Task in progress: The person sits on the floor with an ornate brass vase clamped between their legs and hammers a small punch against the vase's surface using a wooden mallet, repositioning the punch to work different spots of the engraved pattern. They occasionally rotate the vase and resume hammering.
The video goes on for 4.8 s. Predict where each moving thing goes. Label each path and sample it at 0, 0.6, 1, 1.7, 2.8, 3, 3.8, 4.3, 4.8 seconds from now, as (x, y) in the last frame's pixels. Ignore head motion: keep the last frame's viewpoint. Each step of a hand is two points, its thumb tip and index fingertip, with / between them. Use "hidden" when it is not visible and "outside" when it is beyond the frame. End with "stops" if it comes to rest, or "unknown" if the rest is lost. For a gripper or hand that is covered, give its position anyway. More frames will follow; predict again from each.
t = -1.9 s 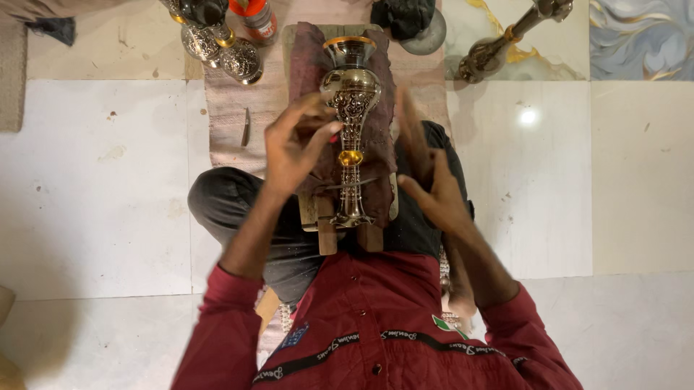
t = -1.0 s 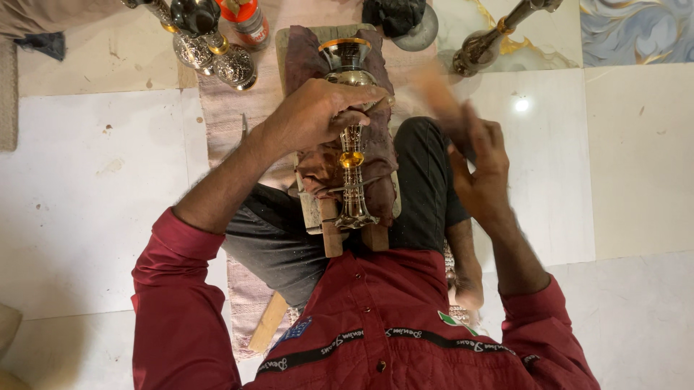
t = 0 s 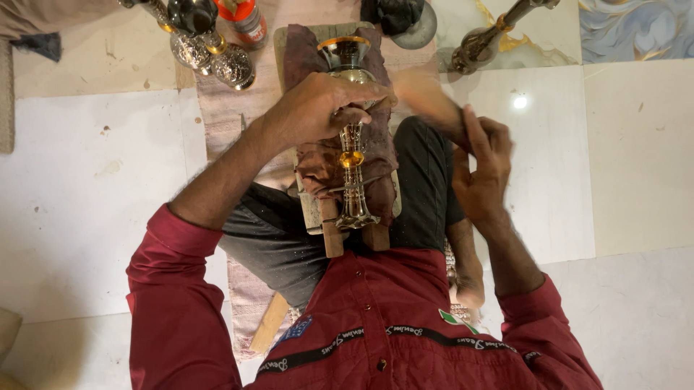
wooden mallet stick: (445, 114) (433, 120) (434, 123) (415, 138) (382, 157) (378, 162) (384, 160) (385, 157) (418, 92)
small engraving punch: (374, 104) (368, 106) (368, 107) (286, 124) (346, 178) (344, 181) (342, 177) (334, 163) (329, 96)
left hand: (369, 122)/(386, 90) (369, 124)/(381, 95) (369, 124)/(383, 96) (296, 123)/(283, 103) (351, 178)/(338, 152) (351, 181)/(336, 159) (348, 176)/(335, 154) (342, 158)/(325, 143) (344, 100)/(327, 82)
right hand: (463, 148)/(468, 110) (464, 153)/(471, 117) (471, 155)/(460, 126) (418, 178)/(425, 144) (371, 214)/(375, 198) (373, 219)/(370, 199) (361, 222)/(367, 193) (376, 210)/(376, 185) (442, 128)/(446, 84)

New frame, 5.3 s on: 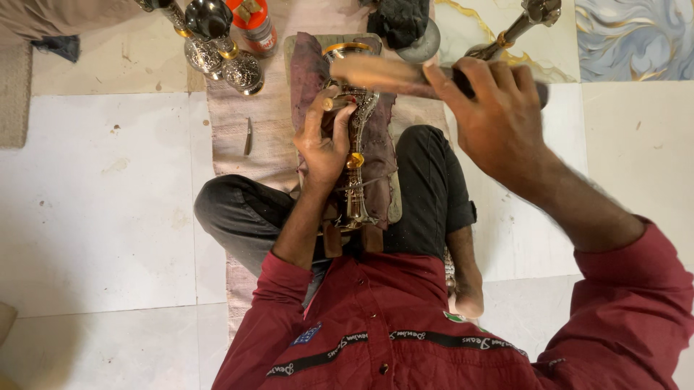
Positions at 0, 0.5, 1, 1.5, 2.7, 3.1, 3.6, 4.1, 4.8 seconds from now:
wooden mallet stick: (434, 82) (436, 76) (440, 69) (444, 65) (449, 67) (434, 68) (420, 77) (401, 76) (404, 76)
right hand: (459, 92)/(435, 71) (450, 84)/(406, 70) (464, 76)/(412, 64) (461, 69)/(414, 55) (465, 72)/(427, 54) (440, 78)/(396, 68) (447, 76)/(399, 69) (444, 84)/(404, 68) (449, 90)/(411, 67)

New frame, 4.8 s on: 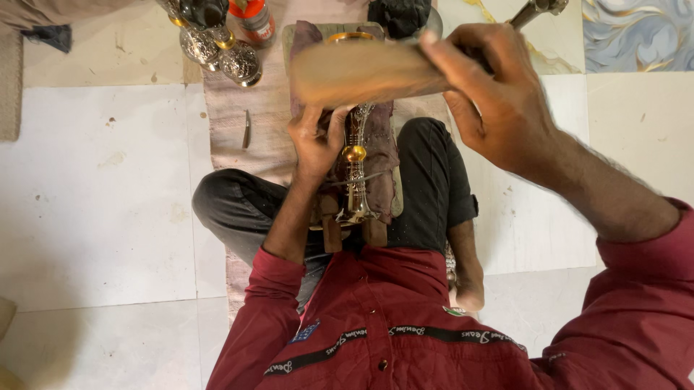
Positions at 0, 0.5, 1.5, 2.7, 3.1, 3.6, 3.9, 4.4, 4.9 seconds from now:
wooden mallet stick: (407, 67) (418, 72) (422, 45) (420, 51) (425, 62) (426, 64) (406, 42) (412, 36) (413, 40)
small engraving punch: hidden hidden (345, 91) (348, 87) (351, 85) (329, 100) stops
left hand: (348, 102)/(341, 90) (347, 103)/(337, 89) (354, 105)/(344, 75) (354, 106)/(348, 80) (354, 105)/(348, 72) (348, 109)/(326, 84) stops
right hand: (452, 81)/(414, 58) (462, 77)/(431, 57) (465, 82)/(455, 35) (444, 88)/(440, 32) (461, 77)/(429, 47) (453, 76)/(422, 54) (447, 61)/(409, 27) (440, 44)/(377, 34) (432, 42)/(378, 34)

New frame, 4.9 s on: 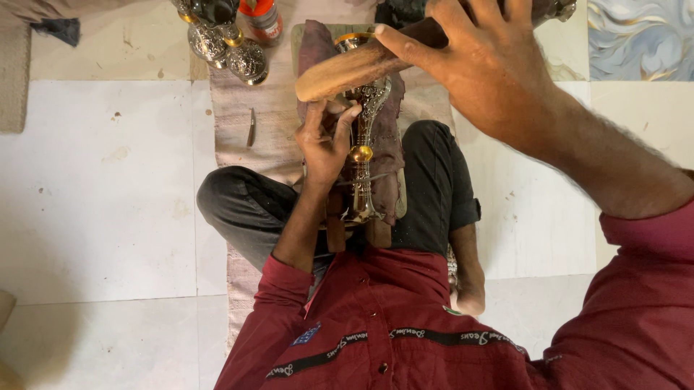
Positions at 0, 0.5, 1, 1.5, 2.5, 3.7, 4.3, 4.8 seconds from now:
wooden mallet stick: (423, 41) (426, 41) (425, 44) (433, 39) (436, 49) (413, 114) (430, 103) (468, 102)
small engraving punch: (339, 101) (339, 101) (341, 104) (342, 97) (345, 92) (316, 79) (389, 87) (394, 85)
left hand: (356, 108)/(331, 82) (356, 109)/(336, 82) (357, 108)/(339, 80) (358, 106)/(343, 75) (355, 108)/(343, 74) (331, 86)/(313, 49) (381, 101)/(401, 70) (383, 105)/(404, 71)
right hand: (442, 44)/(388, 35) (445, 44)/(399, 33) (447, 46)/(397, 32) (457, 50)/(406, 28) (467, 57)/(426, 29) (418, 152)/(430, 116) (441, 146)/(452, 106) (463, 140)/(484, 102)

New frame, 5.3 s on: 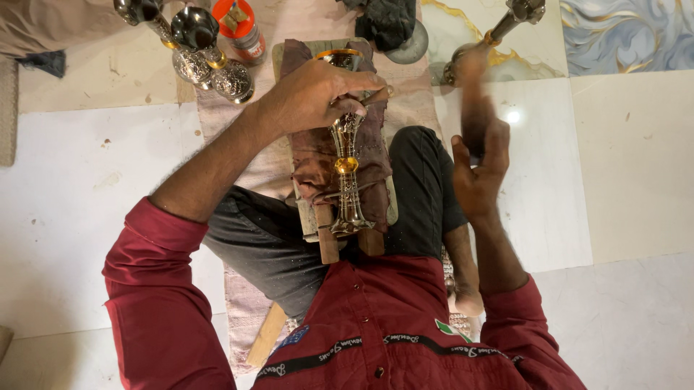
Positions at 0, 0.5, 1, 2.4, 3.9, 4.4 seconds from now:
wooden mallet stick: (474, 108) (470, 106) (481, 97) (485, 89) (493, 75) (489, 85)
right hand: (460, 138)/(486, 101) (459, 134)/(485, 96) (456, 130)/(487, 95) (460, 125)/(487, 96) (465, 119)/(495, 72) (468, 122)/(483, 87)

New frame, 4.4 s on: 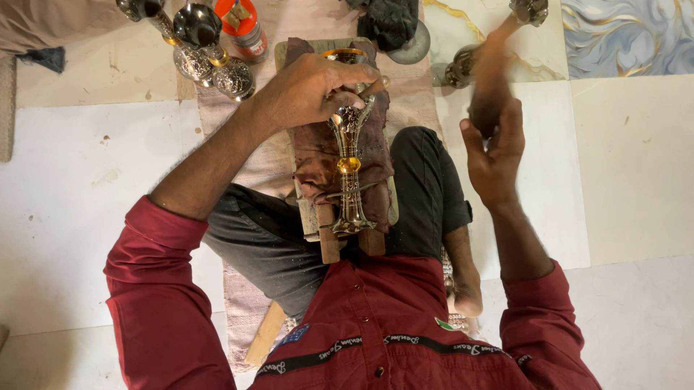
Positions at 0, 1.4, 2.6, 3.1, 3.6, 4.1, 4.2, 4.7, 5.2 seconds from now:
wooden mallet stick: (491, 87) (440, 99) (453, 17) (435, 15) (434, 33) (432, 22) (434, 39) (434, 35) (467, 28)
small engraving punch: (372, 89) (376, 88) (349, 65) (345, 63) (346, 66) stops
left hand: (364, 108)/(378, 74) (364, 99)/(386, 76) (347, 87)/(340, 50) (347, 85)/(344, 51) (346, 86)/(344, 53) (347, 86)/(350, 50) stops
right hand: (469, 123)/(485, 89) (459, 140)/(463, 102) (446, 43)/outside (452, 45)/(445, 4) (476, 46)/(436, 12) (462, 62)/outside (478, 58)/(437, 19) (470, 54)/(452, 13) (452, 53)/outside

